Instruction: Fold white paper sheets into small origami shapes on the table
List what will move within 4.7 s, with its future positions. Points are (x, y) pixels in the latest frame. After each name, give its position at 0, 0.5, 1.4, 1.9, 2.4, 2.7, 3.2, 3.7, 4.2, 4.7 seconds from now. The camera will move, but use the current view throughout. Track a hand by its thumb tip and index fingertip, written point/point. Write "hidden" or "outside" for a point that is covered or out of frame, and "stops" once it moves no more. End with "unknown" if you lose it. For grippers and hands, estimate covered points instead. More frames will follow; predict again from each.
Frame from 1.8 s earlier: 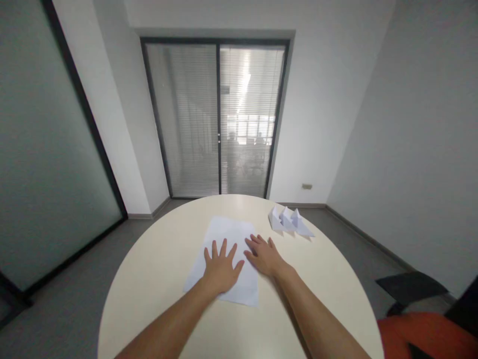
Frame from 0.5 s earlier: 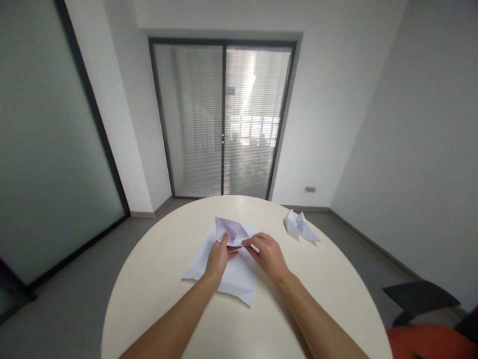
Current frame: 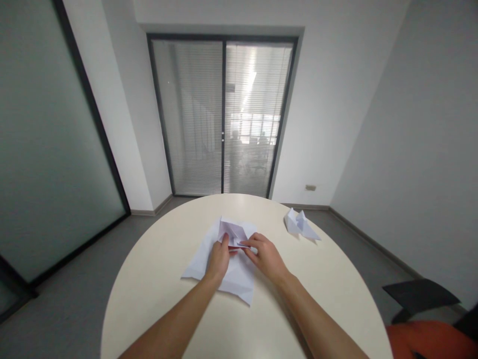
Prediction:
white origami paper boat: (234, 234) (233, 236) (243, 233) (242, 233) (245, 236) (241, 234) (227, 229) (227, 233) (243, 236) (245, 237)
left hand: (228, 232)/(235, 239) (229, 236)/(236, 242) (225, 230)/(226, 229) (223, 230)/(224, 228) (237, 242)/(237, 234) (223, 230)/(225, 229) (203, 226)/(210, 223) (205, 225)/(215, 222) (219, 230)/(227, 230) (224, 229)/(233, 230)
right hand: (243, 247)/(239, 243) (242, 248)/(240, 252) (271, 229)/(267, 229) (256, 238)/(256, 227) (267, 234)/(266, 235) (262, 232)/(260, 232) (261, 233)/(261, 238) (258, 246)/(257, 250) (265, 238)/(264, 242) (257, 239)/(266, 223)

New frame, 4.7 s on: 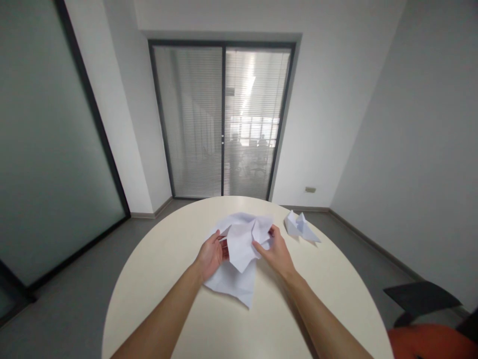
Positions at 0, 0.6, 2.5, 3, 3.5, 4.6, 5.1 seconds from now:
white origami paper boat: (244, 239) (244, 237) (242, 246) (244, 251) (248, 247) (240, 231) (231, 247)
left hand: (223, 231)/(232, 232) (223, 232)/(230, 233) (226, 234)/(224, 231) (228, 233)/(227, 230) (231, 232)/(229, 224) (214, 234)/(203, 221) (243, 260)/(242, 241)
right hand: (256, 241)/(265, 225) (272, 228)/(272, 220) (268, 231)/(262, 230) (264, 234)/(265, 225) (273, 225)/(268, 224) (263, 230)/(271, 219) (253, 239)/(263, 221)

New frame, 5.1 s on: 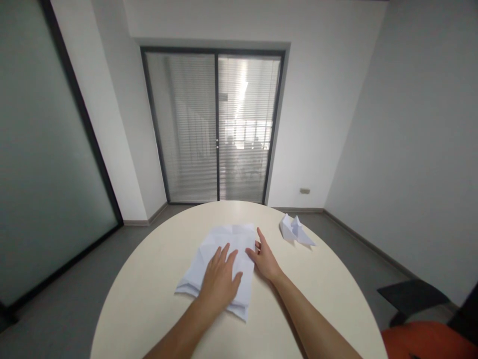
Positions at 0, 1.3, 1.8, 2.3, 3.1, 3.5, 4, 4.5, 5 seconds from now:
white origami paper boat: (223, 261) (196, 266) stops
white origami paper boat: (288, 229) (224, 241) (230, 253) (223, 247) (233, 242) (225, 246) (230, 246) (235, 251) (230, 245)
right hand: (247, 249)/(257, 228) (240, 257)/(232, 253) (235, 263)/(235, 260) (240, 256)/(237, 256) (255, 241)/(257, 240) (250, 259)/(241, 257) (240, 257)/(239, 257) stops

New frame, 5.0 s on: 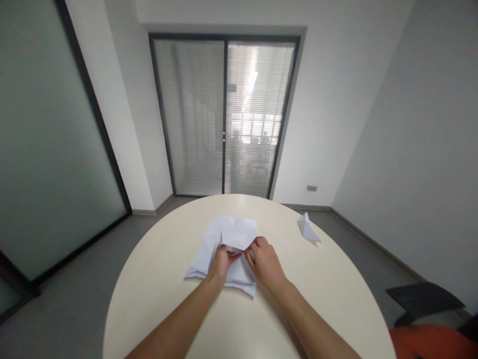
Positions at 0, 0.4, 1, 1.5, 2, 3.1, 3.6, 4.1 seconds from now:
white origami paper boat: (238, 236) (231, 235) (235, 235) (235, 236) (240, 236) (237, 242) (242, 244) (244, 250)
left hand: (230, 237)/(233, 231) (227, 238)/(231, 231) (227, 235)/(232, 232) (226, 233)/(232, 233) (231, 238)/(235, 233) (241, 246)/(222, 228) (242, 256)/(234, 228) (235, 237)/(236, 236)
right hand: (246, 250)/(246, 247) (250, 244)/(247, 245) (246, 246)/(245, 241) (246, 247)/(242, 246) (246, 250)/(244, 247) (245, 255)/(239, 246) (244, 253)/(239, 238) (260, 236)/(270, 217)

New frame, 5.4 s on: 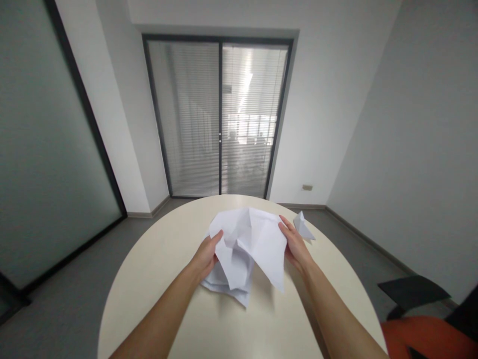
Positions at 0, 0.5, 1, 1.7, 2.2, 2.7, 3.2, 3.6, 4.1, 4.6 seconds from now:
white origami paper boat: (249, 245) (236, 252) (243, 236) (228, 245) (222, 246) (219, 246) (197, 240) stops
white origami paper boat: (302, 226) (302, 226) (302, 226) (302, 226) (302, 226) (304, 227) (217, 230) (227, 237) (236, 236) (238, 236)
left hand: (226, 232)/(230, 230) (229, 231)/(235, 230) (219, 229)/(219, 223) (214, 237)/(193, 219) (240, 277)/(239, 254) (234, 271)/(231, 250) (230, 232)/(231, 238) (238, 240)/(233, 235) (236, 245)/(236, 235) (240, 246)/(235, 236)
right hand: (277, 224)/(278, 217) (243, 252)/(236, 236) (279, 224)/(279, 214) (252, 245)/(251, 236) (261, 240)/(256, 231) (299, 237)/(295, 234) (240, 248)/(229, 244) (234, 252)/(232, 240) (237, 250)/(236, 247) (241, 249)/(237, 241)

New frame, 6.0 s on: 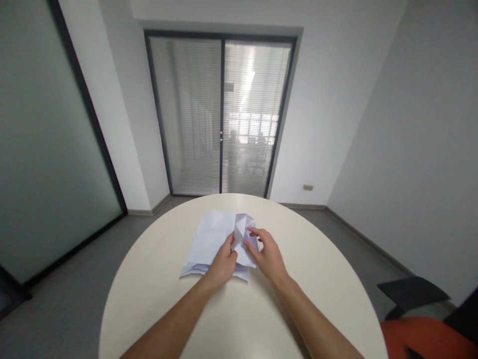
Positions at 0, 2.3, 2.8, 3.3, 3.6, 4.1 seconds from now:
white origami paper boat: (246, 237) (247, 253) (255, 233) (249, 260) (241, 245) (238, 236)
right hand: (249, 242)/(248, 230) (258, 238)/(255, 239) (286, 221)/(282, 220) (251, 249)/(247, 246) (256, 236)/(252, 232) (251, 240)/(254, 242)

